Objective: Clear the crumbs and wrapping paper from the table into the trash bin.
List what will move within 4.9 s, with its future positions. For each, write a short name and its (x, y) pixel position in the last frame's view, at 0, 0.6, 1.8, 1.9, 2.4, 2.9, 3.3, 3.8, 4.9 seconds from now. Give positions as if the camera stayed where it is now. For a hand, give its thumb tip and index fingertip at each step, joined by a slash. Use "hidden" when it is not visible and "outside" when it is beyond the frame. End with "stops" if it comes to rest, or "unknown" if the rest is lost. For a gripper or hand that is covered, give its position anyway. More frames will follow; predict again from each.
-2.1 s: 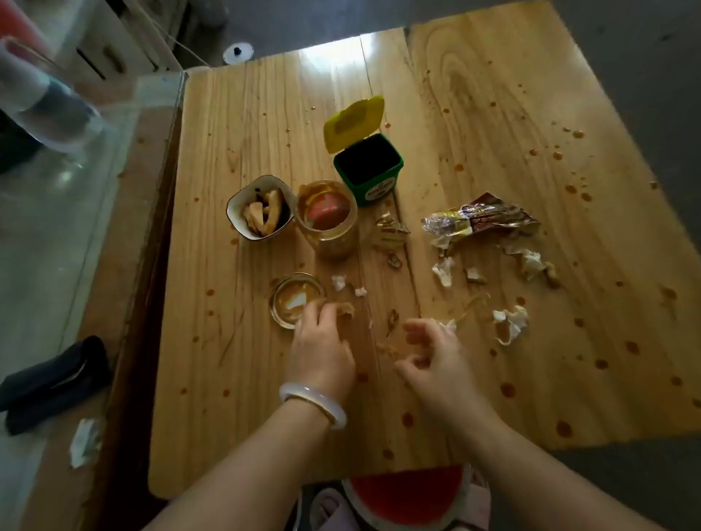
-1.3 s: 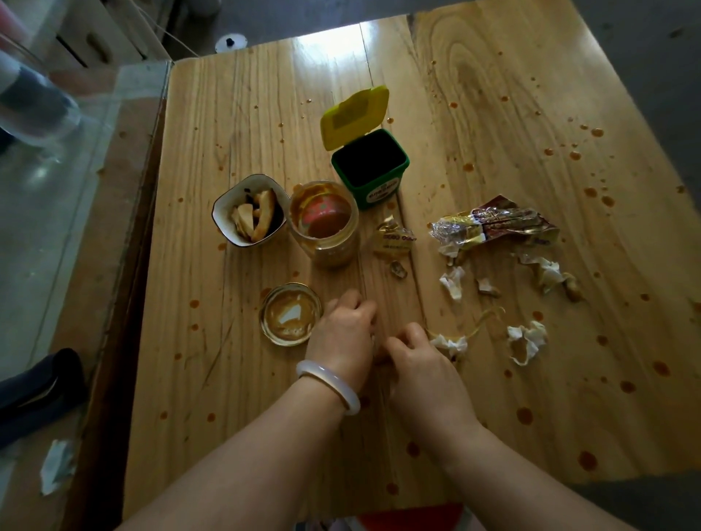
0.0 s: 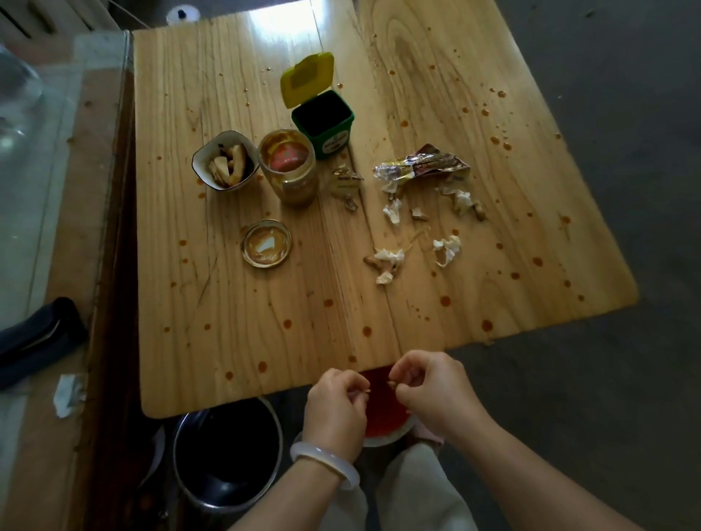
stained white tissue scrap: (387, 261) (387, 261) (392, 261) (388, 262) (390, 279) (391, 389) (386, 410) hidden hidden
tiny white paper bit: (347, 344) (370, 404) hidden hidden hidden hidden hidden hidden hidden
left hand: (361, 386)/(371, 383) (373, 397)/(369, 392) (385, 261)/(386, 240) (380, 259)/(381, 248) (375, 286)/(377, 284) (371, 389)/(372, 386) (363, 403)/(367, 383) (369, 376)/(372, 374) (421, 215)/(424, 203)
right hand: (397, 386)/(390, 378) (392, 399)/(387, 390) (390, 262)/(386, 243) (391, 258)/(387, 252) (403, 280)/(400, 277) (401, 391)/(400, 386) (391, 413)/(386, 399) (391, 375)/(392, 377) (445, 246)/(429, 243)

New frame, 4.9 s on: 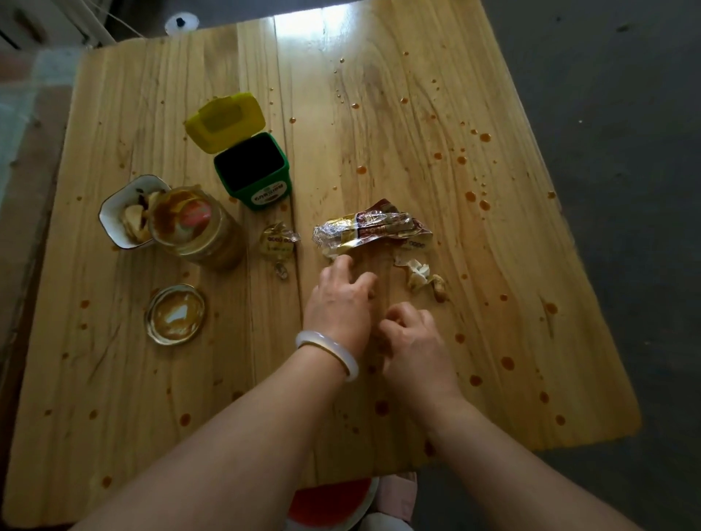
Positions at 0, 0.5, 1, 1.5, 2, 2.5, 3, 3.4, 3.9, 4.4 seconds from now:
curled white tissue scrap: hidden hidden hidden (316, 380) outside hidden hidden hidden hidden hidden
small white tissue wad: hidden hidden (312, 358) (273, 399) hidden hidden hidden hidden hidden hidden
left hand: (365, 291)/(372, 274) (366, 311)/(365, 315) (317, 354)/(314, 349) (274, 404)/(267, 391) outside outside (254, 455)/(259, 418) (282, 317)/(290, 259) (288, 260)/(300, 236) (288, 295)/(298, 289)
right hand: (390, 336)/(373, 327) (400, 330)/(388, 326) (365, 276)/(352, 276) (318, 373)/(314, 367) outside outside (311, 465)/(297, 457) (354, 329)/(342, 306) (331, 273)/(317, 242) (335, 312)/(333, 316)

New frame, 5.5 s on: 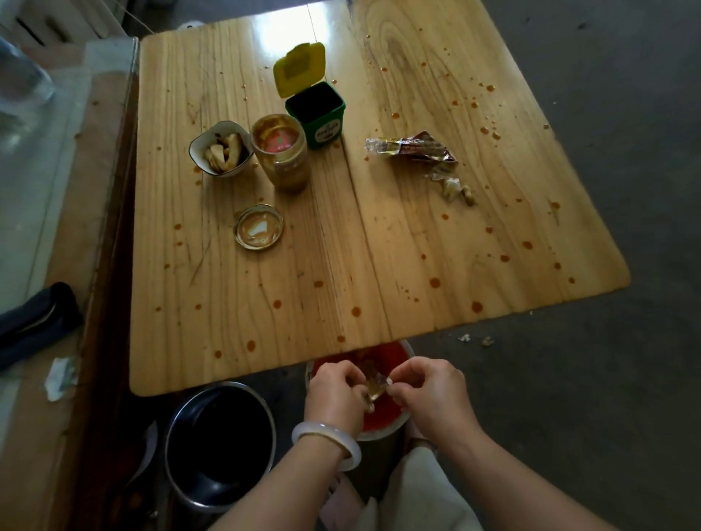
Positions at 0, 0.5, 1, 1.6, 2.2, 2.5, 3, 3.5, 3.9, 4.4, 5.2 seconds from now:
shiny foil snack wrapper: (411, 148) (411, 148) (411, 148) (413, 145) (398, 165) (384, 185) (378, 245) (377, 381) (372, 382) hidden hidden
crumpled tissue with brown scrap: (452, 187) (452, 187) (452, 187) (451, 184) (453, 199) (437, 190) (429, 258) (414, 368) (401, 387) hidden hidden
left hand: (360, 378)/(367, 379) (363, 365)/(367, 362) (388, 271)/(392, 249) (425, 167)/(434, 129) (385, 178)/(389, 160) (378, 204)/(374, 183) (379, 269)/(368, 241) (371, 409)/(368, 374) (350, 400)/(352, 371) (361, 388)/(362, 357) (358, 282)/(354, 261)
right hand: (386, 382)/(386, 379) (393, 379)/(397, 373) (440, 252)/(441, 243) (444, 184)/(458, 163) (461, 195)/(444, 188) (442, 183)/(433, 181) (421, 259)/(418, 250) (400, 370)/(400, 368) (385, 391)/(388, 379) (385, 382)/(381, 373) (384, 269)/(378, 263)

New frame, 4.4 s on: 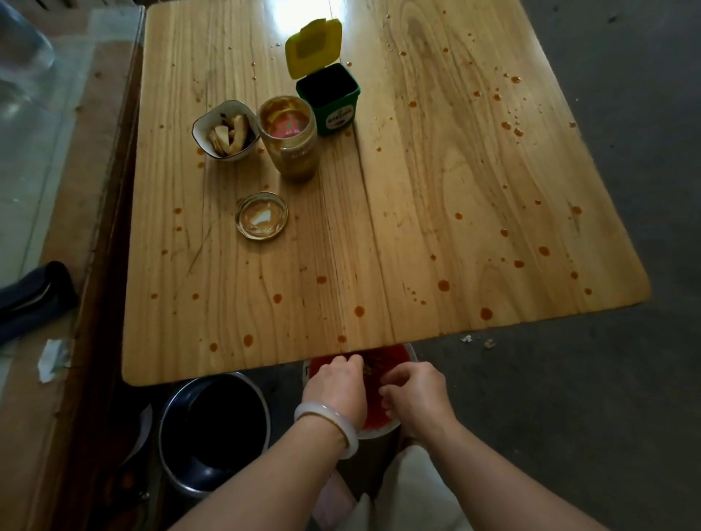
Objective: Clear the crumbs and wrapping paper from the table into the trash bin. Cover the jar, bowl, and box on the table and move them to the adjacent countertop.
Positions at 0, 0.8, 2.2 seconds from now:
left hand: (358, 390)/(362, 358) (363, 282)/(359, 258) (198, 220)/(196, 188)
right hand: (384, 385)/(381, 376) (391, 269)/(385, 263) (244, 226)/(243, 169)

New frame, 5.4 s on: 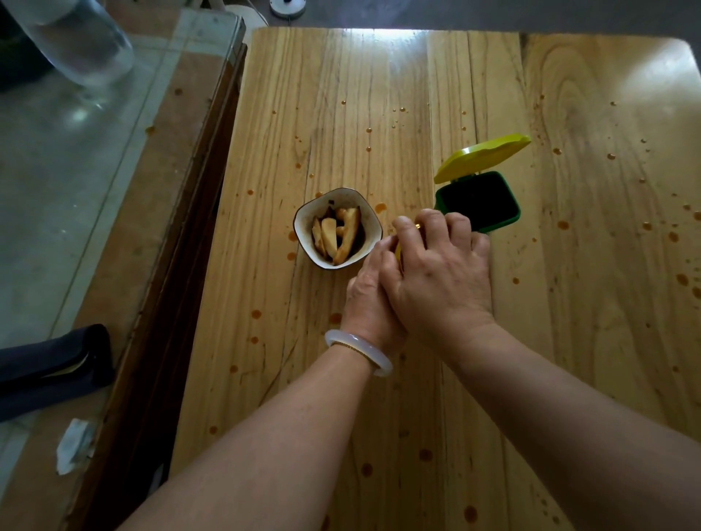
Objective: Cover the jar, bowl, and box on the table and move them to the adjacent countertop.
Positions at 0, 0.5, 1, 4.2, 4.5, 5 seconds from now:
glass jar of brown paste: hidden hidden (414, 269) (5, 267) (8, 251) (5, 251)
gold jar lid: (425, 247) (428, 245) (423, 252) outside outside outside
right hand: (391, 249)/(409, 224) (392, 233)/(408, 214) (386, 254)/(409, 223) outside/(5, 216) outside/(3, 212) (72, 256)/(77, 188)

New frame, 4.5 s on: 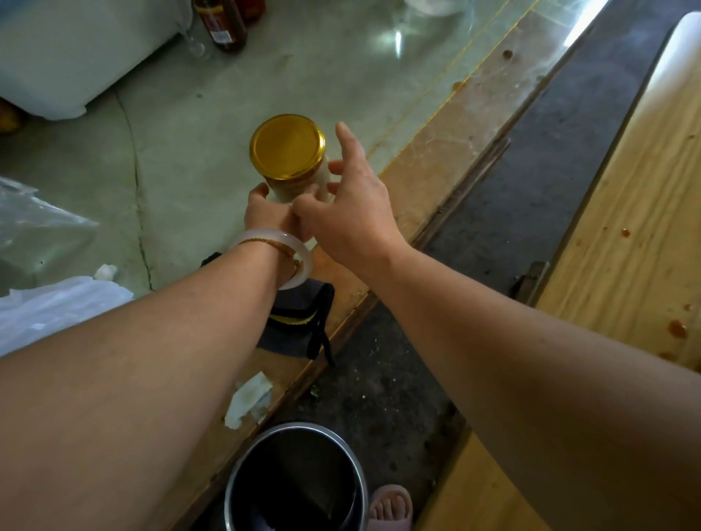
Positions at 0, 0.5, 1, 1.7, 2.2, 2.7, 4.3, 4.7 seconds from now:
white bowl of food strips: outside outside outside outside outside (484, 184) (367, 142) (367, 142)
left hand: (298, 175)/(279, 185) (435, 225)/(420, 206) outside outside outside (445, 216)/(459, 248) (369, 203)/(366, 182) (429, 230)/(422, 188)
right hand: (301, 200)/(341, 122) (463, 236)/(522, 147) outside outside outside (530, 216)/(519, 227) (388, 191)/(398, 168) (452, 217)/(458, 179)

